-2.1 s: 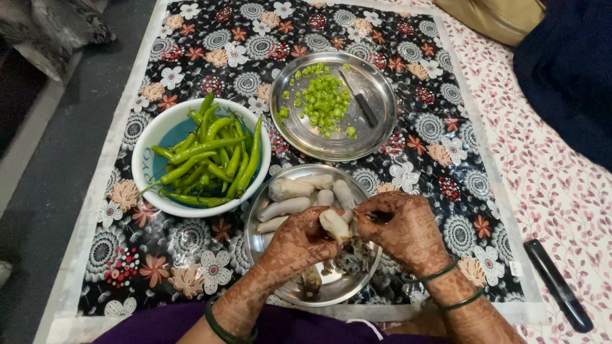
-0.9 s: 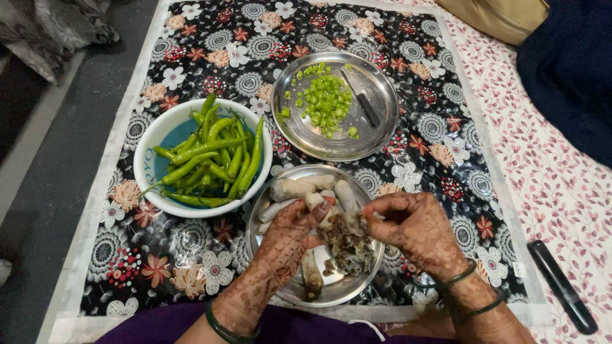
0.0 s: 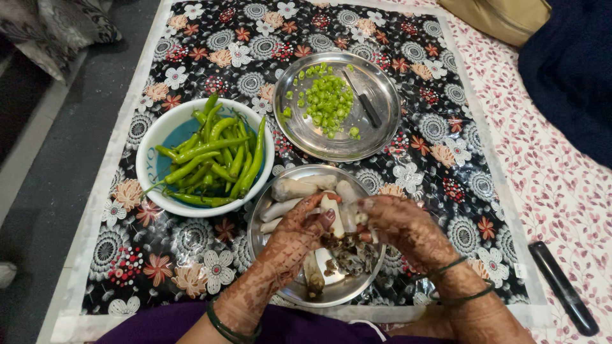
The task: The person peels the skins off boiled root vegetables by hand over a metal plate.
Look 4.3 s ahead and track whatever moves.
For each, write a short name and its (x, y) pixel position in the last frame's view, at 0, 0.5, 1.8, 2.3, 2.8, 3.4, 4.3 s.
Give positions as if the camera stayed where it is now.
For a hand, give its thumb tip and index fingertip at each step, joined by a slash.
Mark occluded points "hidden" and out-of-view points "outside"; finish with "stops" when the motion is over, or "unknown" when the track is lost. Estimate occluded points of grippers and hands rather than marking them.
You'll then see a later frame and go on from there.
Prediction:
right hand: (378, 211)/(362, 200) (357, 225)/(352, 219) (373, 222)/(363, 214) (407, 203)/(391, 194) (436, 190)/(428, 182) (352, 229)/(356, 213) (366, 217)/(368, 208)

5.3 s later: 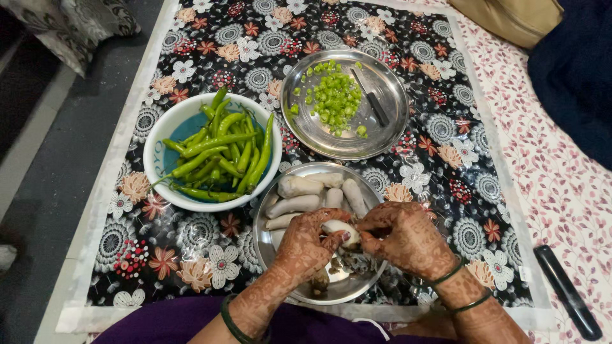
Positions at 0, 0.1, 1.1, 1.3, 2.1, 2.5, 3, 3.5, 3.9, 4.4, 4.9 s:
short tapered white taro root: (341, 231) (342, 230) (340, 220) (346, 232) (335, 218) (310, 196) (318, 201) (325, 202) (335, 210) (335, 215) (329, 205)
left hand: (345, 223)/(339, 208) (345, 223)/(339, 208) (345, 223)/(340, 210) (346, 223)/(339, 210) (342, 222)/(338, 213) (342, 224)/(337, 216) (338, 225)/(334, 219) stops
right hand: (365, 241)/(360, 228) (368, 239)/(362, 225) (382, 222)/(375, 213) (374, 220)/(370, 213) (368, 224)/(368, 217) (368, 243)/(364, 224) (369, 246)/(359, 224) (376, 225)/(369, 222) (351, 224)/(351, 211) (348, 226)/(353, 218) (382, 209)/(378, 198)

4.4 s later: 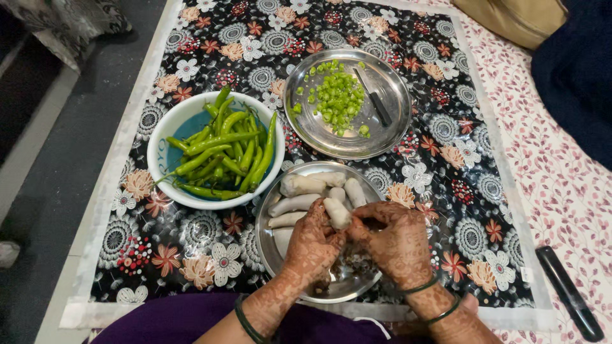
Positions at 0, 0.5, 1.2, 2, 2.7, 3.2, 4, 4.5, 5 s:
left hand: (340, 218)/(339, 218) (341, 217)/(340, 219) (341, 216)/(341, 221) (338, 214)/(340, 222) (336, 211)/(340, 223) (334, 210)/(339, 223) (333, 208)/(340, 224) stops
right hand: (350, 225)/(356, 216) (385, 207)/(381, 197) (359, 222)/(361, 210) (380, 218)/(378, 206) (366, 215)/(369, 207) (366, 218)/(367, 210) (369, 217)/(369, 205) (363, 220)/(366, 208) (383, 206)/(386, 198)

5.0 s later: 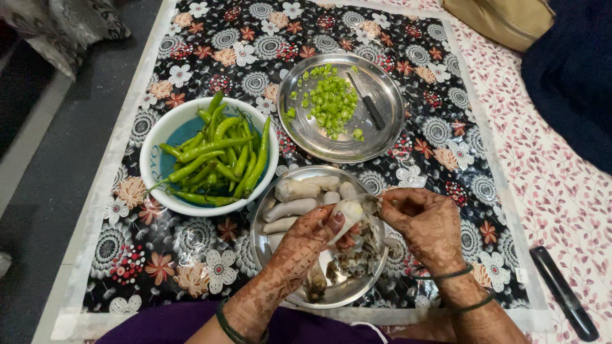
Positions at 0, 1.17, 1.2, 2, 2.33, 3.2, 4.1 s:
short tapered white taro root: (344, 219) (360, 230) (359, 230) (349, 227) (331, 224) (322, 231) (314, 236)
right hand: (379, 208)/(382, 201) (396, 221)/(391, 208) (398, 221)/(393, 209) (392, 218)/(388, 205) (364, 218)/(363, 207) (339, 230)/(340, 217) (333, 236)/(333, 225)

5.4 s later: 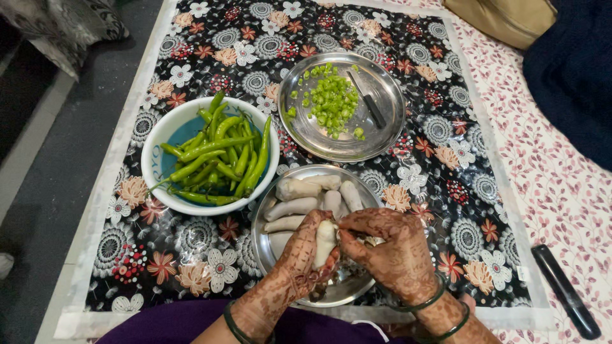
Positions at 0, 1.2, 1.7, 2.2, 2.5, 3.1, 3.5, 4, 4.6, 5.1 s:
short tapered white taro root: (325, 243) (319, 234) (317, 236) (278, 227) (283, 251) (273, 265) stops
long taro root with brown tip: (316, 282) (316, 282) (316, 282) (316, 282) (316, 282) (316, 282) (310, 267) (323, 240) (340, 210) (345, 214)
left hand: (314, 208)/(335, 232) (312, 208)/(326, 235) (324, 206)/(317, 251) (298, 224)/(274, 211) (282, 249)/(272, 237) (280, 244)/(280, 233) (329, 276)/(314, 271) (316, 238)/(315, 237) (345, 231)/(341, 221) (348, 237)/(347, 220)
right hand: (344, 236)/(344, 223) (340, 241)/(343, 226) (373, 221)/(372, 213) (378, 235)/(373, 223) (383, 240)/(371, 221) (378, 234)/(374, 218) (376, 233)/(374, 218) (359, 239)/(363, 230) (356, 223)/(357, 218) (365, 233)/(364, 225)

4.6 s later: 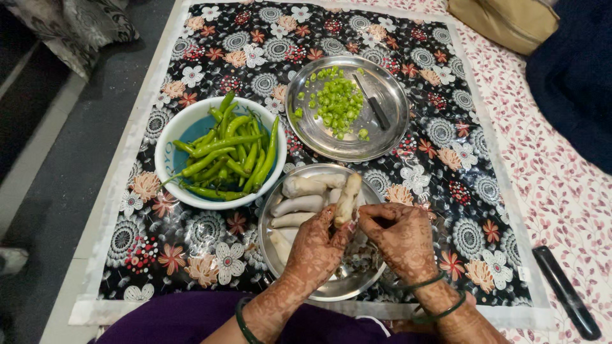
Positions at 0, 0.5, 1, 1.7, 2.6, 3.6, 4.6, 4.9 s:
long taro root with brown tip: (347, 200) (351, 203) (353, 205) (352, 211) (350, 202) (349, 209) (339, 229) (340, 234)
left hand: (350, 225)/(346, 216) (352, 231)/(352, 215) (354, 231)/(357, 215) (352, 230)/(354, 208) (347, 227)/(348, 200) (352, 235)/(356, 216) (344, 232)/(349, 220) (344, 236)/(350, 224)
right hand: (361, 218)/(362, 213) (369, 227)/(368, 220) (380, 212)/(380, 204) (368, 212)/(372, 204) (363, 220)/(365, 210) (379, 218)/(380, 212) (371, 237)/(365, 227) (371, 240)/(367, 227)

